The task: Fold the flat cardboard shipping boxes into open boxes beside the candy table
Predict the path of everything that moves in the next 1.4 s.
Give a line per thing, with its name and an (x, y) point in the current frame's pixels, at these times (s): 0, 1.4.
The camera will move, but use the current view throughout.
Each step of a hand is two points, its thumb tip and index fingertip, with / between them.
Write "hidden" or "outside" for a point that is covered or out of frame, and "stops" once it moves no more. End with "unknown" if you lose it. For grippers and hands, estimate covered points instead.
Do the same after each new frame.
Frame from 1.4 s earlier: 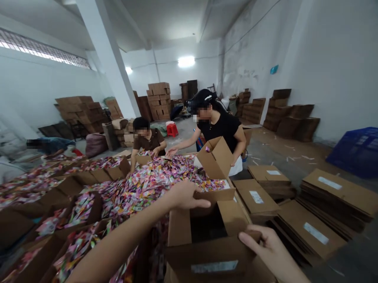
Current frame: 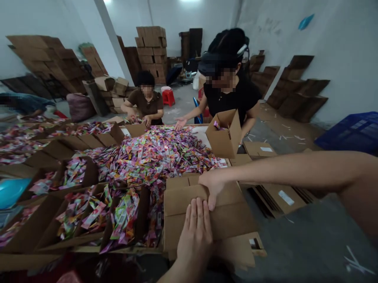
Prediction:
brown cardboard shipping box: (207, 216) (201, 208)
left hand: (210, 225)/(205, 203) (205, 232)/(195, 203)
right hand: (212, 216)/(204, 194) (205, 236)/(199, 202)

